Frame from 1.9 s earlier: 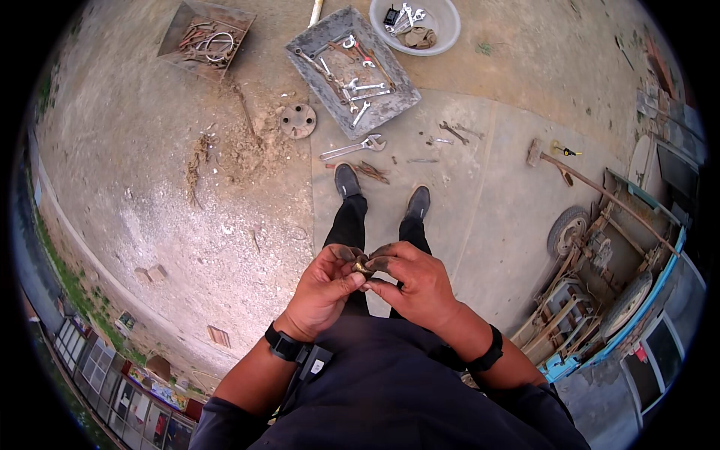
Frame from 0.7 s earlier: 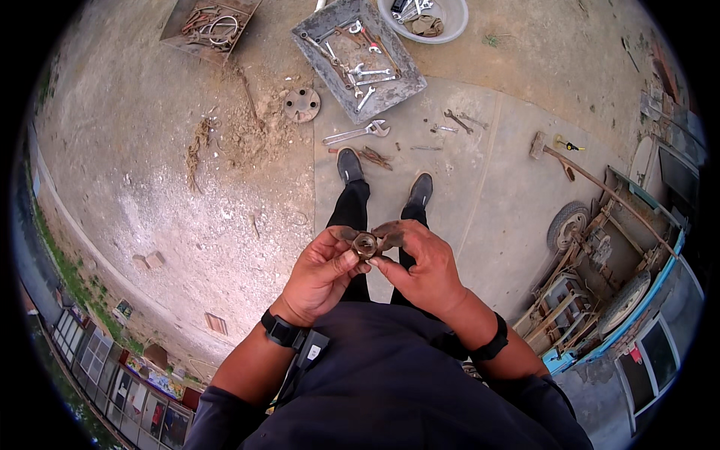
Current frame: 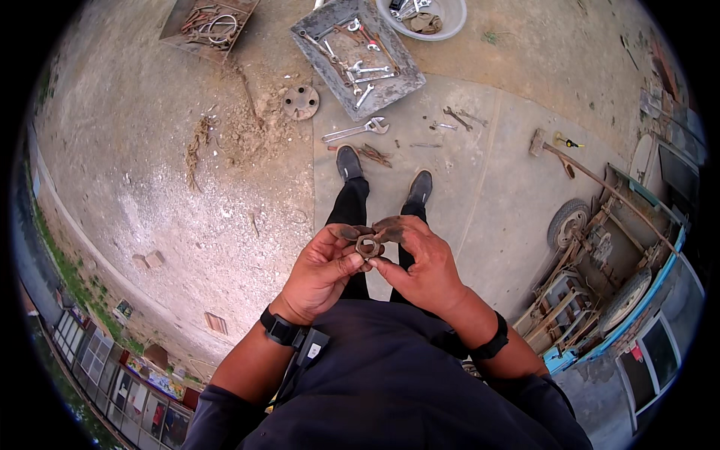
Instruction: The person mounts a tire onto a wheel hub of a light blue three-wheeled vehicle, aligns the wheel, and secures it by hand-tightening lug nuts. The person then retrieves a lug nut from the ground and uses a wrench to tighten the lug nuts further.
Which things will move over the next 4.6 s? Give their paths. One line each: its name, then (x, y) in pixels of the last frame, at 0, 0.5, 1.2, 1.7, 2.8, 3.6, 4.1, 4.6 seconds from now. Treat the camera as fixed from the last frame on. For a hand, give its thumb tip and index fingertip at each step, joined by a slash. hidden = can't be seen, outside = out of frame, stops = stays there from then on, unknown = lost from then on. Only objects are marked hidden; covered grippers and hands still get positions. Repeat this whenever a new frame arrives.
metal lug nut: (368, 246) (380, 248) (423, 269) (467, 300) (342, 340) (388, 332) (405, 318) (320, 289)
left hand: (358, 257)/(357, 233) (370, 259)/(368, 236) (412, 267)/(420, 264) (462, 295)/(466, 290) (337, 342)/(349, 335) (384, 335)/(390, 326) (401, 321)/(406, 314) (315, 291)/(332, 284)
right hand: (377, 264)/(381, 234) (388, 266)/(386, 238) (421, 287)/(427, 256) (466, 313)/(469, 289) (347, 357)/(342, 341) (387, 348)/(388, 329) (404, 335)/(403, 314) (317, 308)/(313, 281)

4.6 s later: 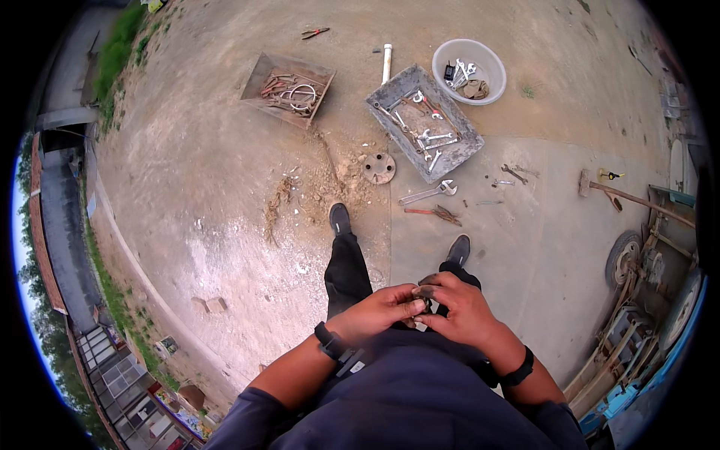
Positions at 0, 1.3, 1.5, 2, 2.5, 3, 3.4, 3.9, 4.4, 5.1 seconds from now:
metal lug nut: (423, 301) (234, 155) (253, 132) (255, 115) (252, 108) (254, 108) (253, 107) (254, 109) (259, 114) (261, 116)
large gray open-end wrench: hidden hidden hidden (284, 105) (284, 105) (283, 104) (280, 104) (270, 75) stops
tarnished tan open-end wrench: hidden (282, 99) (282, 99) (286, 99) (281, 84) (286, 77) stops
left hand: (419, 303)/(431, 300) (229, 153)/(237, 161) (251, 129)/(258, 136) (253, 113)/(258, 117) (250, 106)/(255, 111) (252, 106)/(256, 110) (251, 105)/(255, 110) (252, 106)/(258, 111) (258, 112)/(263, 116) (259, 114)/(265, 118)
right hand: (420, 318)/(419, 292) (245, 156)/(258, 143) (280, 135)/(293, 126) (299, 113)/(309, 105) (298, 96)/(304, 92) (299, 116)/(304, 113) (295, 120)/(301, 116) (298, 90)/(300, 85) (311, 112)/(316, 110) (294, 124)/(302, 121)

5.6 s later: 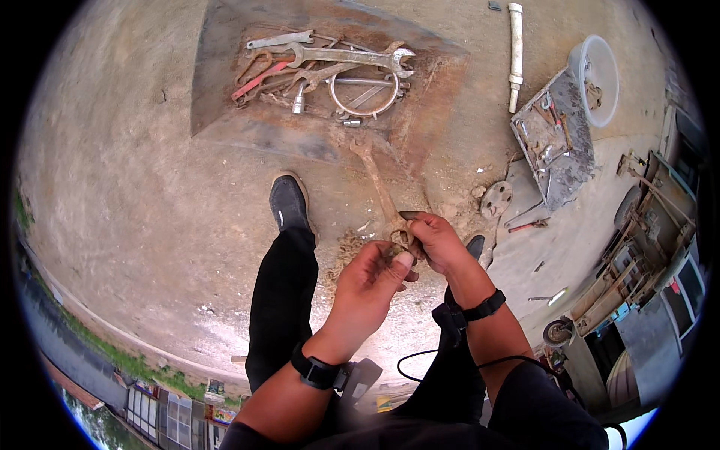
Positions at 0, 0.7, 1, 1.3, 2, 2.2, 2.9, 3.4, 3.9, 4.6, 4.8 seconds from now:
metal lug nut: (397, 253) (415, 259) (408, 254) (394, 253) (386, 247) (387, 245) (303, 208) (342, 215) (352, 226) (351, 234) (351, 235)
large rusty brown wrench: (380, 189) (374, 166) (361, 145) (359, 144) (359, 144) (358, 142) (408, 214) (424, 248) (433, 253) stops
left hand: (404, 256)/(410, 252) (416, 260)/(416, 256) (411, 259)/(413, 254) (398, 255)/(402, 249) (387, 250)/(394, 244) (390, 249)/(393, 241) (301, 214)/(308, 204) (330, 218)/(347, 203) (341, 228)/(350, 208) (347, 232)/(354, 215) (349, 234)/(356, 216)
right hand: (406, 223)/(396, 223) (411, 199)/(406, 195) (395, 178)/(399, 170) (399, 122)/(415, 109) (395, 122)/(393, 121) (393, 154)/(401, 144) (448, 252)/(448, 229) (467, 288)/(469, 267) (483, 287)/(483, 265) stops

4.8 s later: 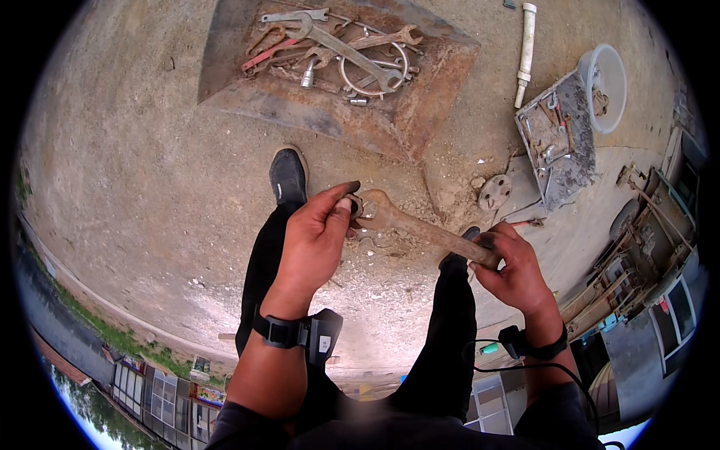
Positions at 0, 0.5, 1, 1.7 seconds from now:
metal lug nut: (351, 206) (348, 195) (376, 213) (376, 214)
large rusty brown wrench: (430, 233) (484, 211) (464, 198) (464, 202)
left hand: (349, 204)/(357, 188) (344, 197)/(346, 178) (376, 215)/(375, 193) (374, 218)/(374, 198)
right hand: (475, 267)/(480, 249) (477, 213)/(475, 209) (483, 190)/(476, 182) (480, 195)/(471, 187)

